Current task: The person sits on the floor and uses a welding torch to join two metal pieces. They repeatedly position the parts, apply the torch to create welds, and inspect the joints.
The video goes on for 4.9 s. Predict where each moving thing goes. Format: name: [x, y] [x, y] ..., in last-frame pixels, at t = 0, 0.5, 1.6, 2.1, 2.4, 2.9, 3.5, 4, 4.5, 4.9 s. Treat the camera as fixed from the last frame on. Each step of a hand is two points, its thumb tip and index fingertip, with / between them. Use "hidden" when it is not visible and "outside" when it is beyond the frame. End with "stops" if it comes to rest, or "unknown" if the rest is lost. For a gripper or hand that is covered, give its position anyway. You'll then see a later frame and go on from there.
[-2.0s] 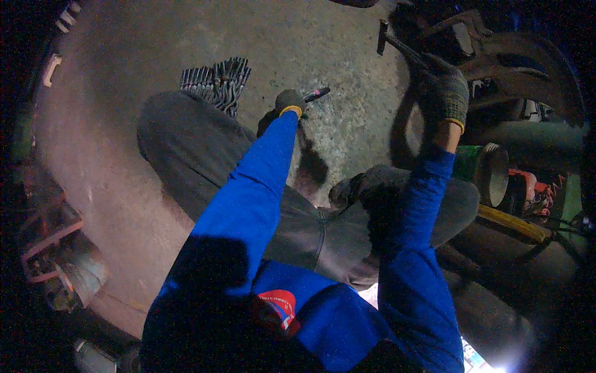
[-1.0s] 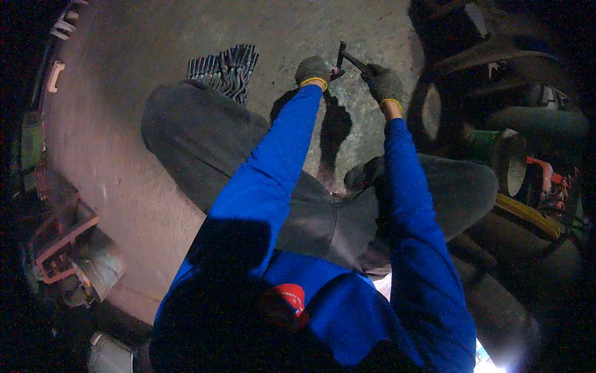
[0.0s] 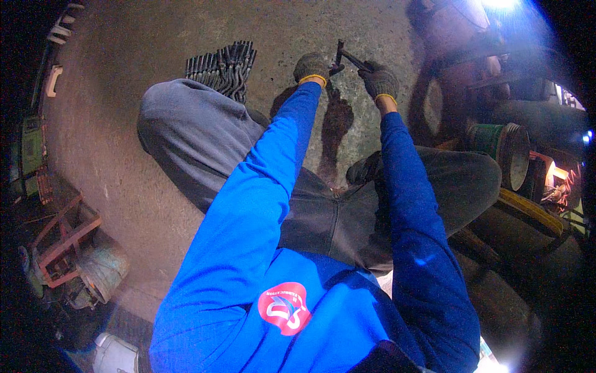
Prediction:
chipping hammer: [349, 57] [349, 57] [348, 59] [349, 61] [351, 54] [361, 75] [349, 91] [373, 55] [379, 83] [370, 89]
bent metal lever with cylindrical end: [332, 72] [337, 73] [345, 75] [352, 75] [363, 76] [331, 94] [423, 75] [429, 78] [426, 57] [426, 57]
bent metal lever with cylindrical end: hidden hidden hidden hidden hidden [322, 104] [322, 104] [322, 104] [312, 87] [305, 88]
left hand: [321, 62]/[317, 61] [322, 64]/[319, 63] [323, 68]/[318, 66] [319, 66]/[318, 63] [316, 73]/[312, 69] [299, 110]/[293, 110] [318, 57]/[317, 53] [331, 53]/[331, 50] [300, 97]/[289, 95] [296, 107]/[288, 108]
right hand: [359, 73]/[366, 63] [359, 73]/[365, 63] [358, 72]/[364, 62] [359, 73]/[365, 64] [361, 69]/[367, 61] [363, 85]/[367, 91] [351, 101]/[349, 107] [362, 73]/[365, 77] [368, 89]/[367, 97] [361, 96]/[360, 104]

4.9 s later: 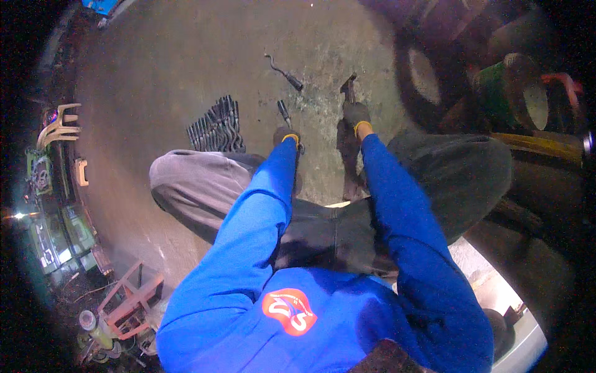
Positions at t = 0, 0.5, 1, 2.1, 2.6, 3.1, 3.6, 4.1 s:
chipping hammer: [350, 90] [342, 94] [345, 88] [332, 81] [335, 70] [317, 94] [319, 92] [333, 77]
bent metal lever with cylindrical end: [287, 118] [275, 101] [310, 92] [314, 89] [313, 89] [302, 94] [304, 94] [311, 93]
left hand: [294, 135]/[289, 138] [268, 94]/[264, 95] [297, 80]/[292, 82] [300, 79]/[295, 83] [306, 81]/[303, 80] [308, 88]/[304, 84] [299, 86]/[294, 84] [305, 86]/[299, 84]
right hand: [343, 102]/[349, 109] [340, 108]/[347, 111] [340, 103]/[351, 106] [329, 96]/[339, 94] [332, 91]/[342, 91] [330, 108]/[340, 105] [320, 109]/[330, 107] [326, 102]/[335, 102]

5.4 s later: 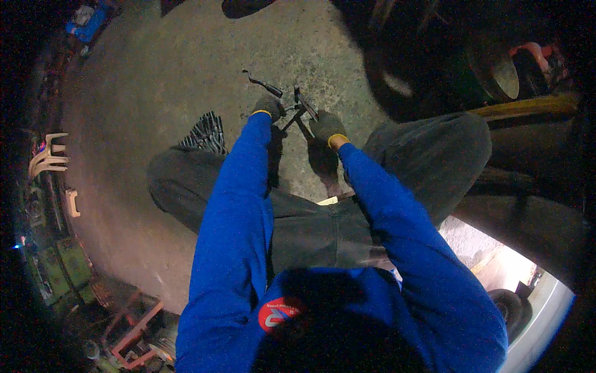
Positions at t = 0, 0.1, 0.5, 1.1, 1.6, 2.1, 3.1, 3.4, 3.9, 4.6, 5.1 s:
chipping hammer: [304, 102] [315, 89] [311, 84] [305, 99] [307, 94] [309, 101] [314, 95] [310, 106] [314, 98] [316, 109] [287, 110]
bent metal lever with cylindrical end: [289, 108] [298, 108] [292, 110] [291, 111] [292, 112] [299, 105] [303, 109] [299, 110] [299, 115] [304, 112] [272, 112]
right hand: [311, 118]/[320, 115] [313, 110]/[321, 107] [310, 109]/[319, 103] [310, 117]/[320, 116] [311, 117]/[319, 113] [312, 118]/[321, 115] [317, 114]/[326, 109] [318, 122]/[326, 117] [321, 117]/[330, 114] [322, 126]/[332, 122] [310, 126]/[316, 120]

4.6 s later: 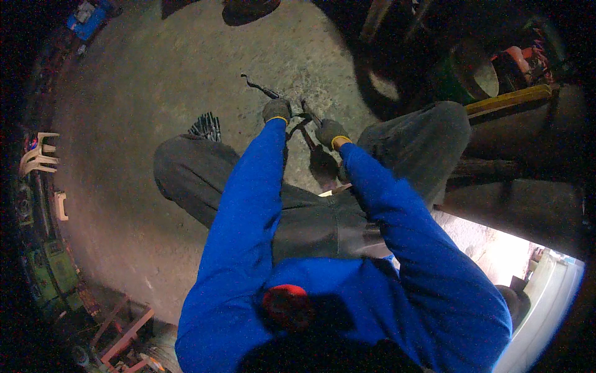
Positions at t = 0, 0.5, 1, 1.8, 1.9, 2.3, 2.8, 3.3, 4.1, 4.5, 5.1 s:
chipping hammer: [309, 112] [282, 113] [301, 105] [303, 86] [289, 86] [297, 93] [298, 100] [308, 91] [307, 94] [304, 90] [294, 105]
bent metal lever with cylindrical end: [297, 116] [265, 116] [280, 106] [273, 106] [275, 108] [282, 114] [283, 113] [284, 114] [289, 114] [288, 115] [286, 117]
left hand: [283, 111]/[282, 108] [272, 109]/[269, 106] [281, 107]/[275, 99] [274, 103]/[271, 96] [259, 114]/[262, 107] [279, 122]/[271, 119] [279, 120]/[271, 116] [277, 118]/[271, 112] stops
right hand: [316, 127]/[324, 124] [304, 127]/[309, 123] [306, 124]/[309, 116] [305, 109]/[308, 105] [286, 115]/[289, 111] [302, 114]/[307, 111] [302, 119]/[309, 117] [306, 114]/[313, 114] [306, 116]/[313, 114] [304, 117]/[312, 114] [301, 121]/[310, 120]

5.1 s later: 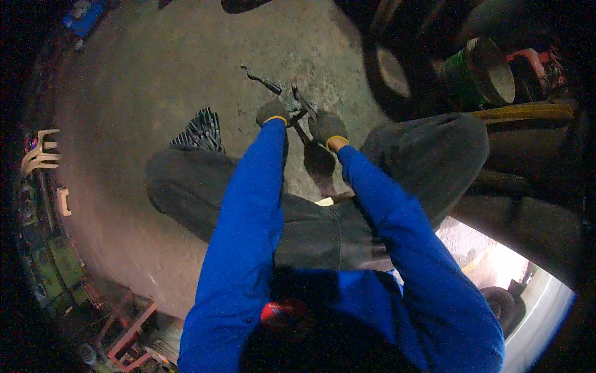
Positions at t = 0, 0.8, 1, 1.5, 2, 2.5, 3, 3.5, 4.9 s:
chipping hammer: [303, 101] [313, 96] [317, 75] [322, 100] [308, 103] [309, 107] [302, 107] [302, 106] [310, 109]
bent metal lever with cylindrical end: [293, 112] [298, 110] [297, 107] [252, 100] [196, 111] hidden hidden hidden hidden
left hand: [282, 109]/[278, 106] [285, 107]/[281, 103] [288, 106]/[284, 102] [249, 108]/[241, 109] [214, 120]/[204, 123] [276, 123]/[270, 121] [231, 82]/[232, 77] [230, 148]/[227, 145] [250, 91]/[248, 88]
right hand: [310, 118]/[319, 116] [317, 110]/[326, 110] [317, 103]/[325, 103] [319, 112]/[326, 117] [309, 123]/[312, 122] [311, 123]/[318, 124] [310, 124]/[315, 119] [306, 123]/[310, 120] [320, 127]/[323, 123]

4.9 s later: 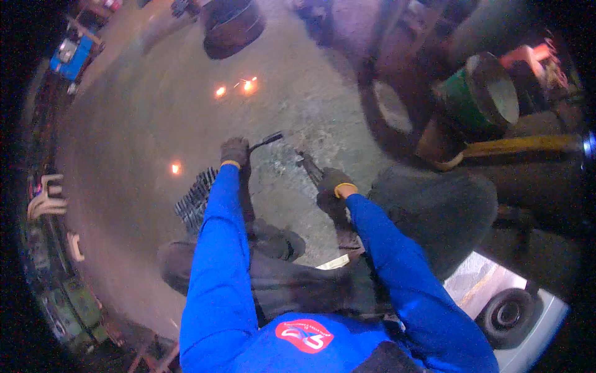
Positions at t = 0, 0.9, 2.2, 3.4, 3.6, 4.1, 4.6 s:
chipping hammer: [310, 164] hidden hidden hidden hidden [347, 86] [317, 124]
bent metal lever with cylindrical end: [260, 144] [291, 143] [294, 130] [293, 148] [303, 152] [297, 152] [291, 151]
left hand: [247, 150]/[244, 145] [276, 146]/[270, 146] [269, 138]/[265, 137] [280, 151]/[278, 150] [295, 153]/[292, 150] [291, 151]/[288, 151] [286, 164]/[286, 169]
right hand: [322, 182]/[325, 176] [499, 70]/[502, 71] [493, 75]/[496, 78] [510, 69]/[514, 68] [506, 74]/[506, 74] [370, 83]/[368, 85] [330, 138]/[333, 128]

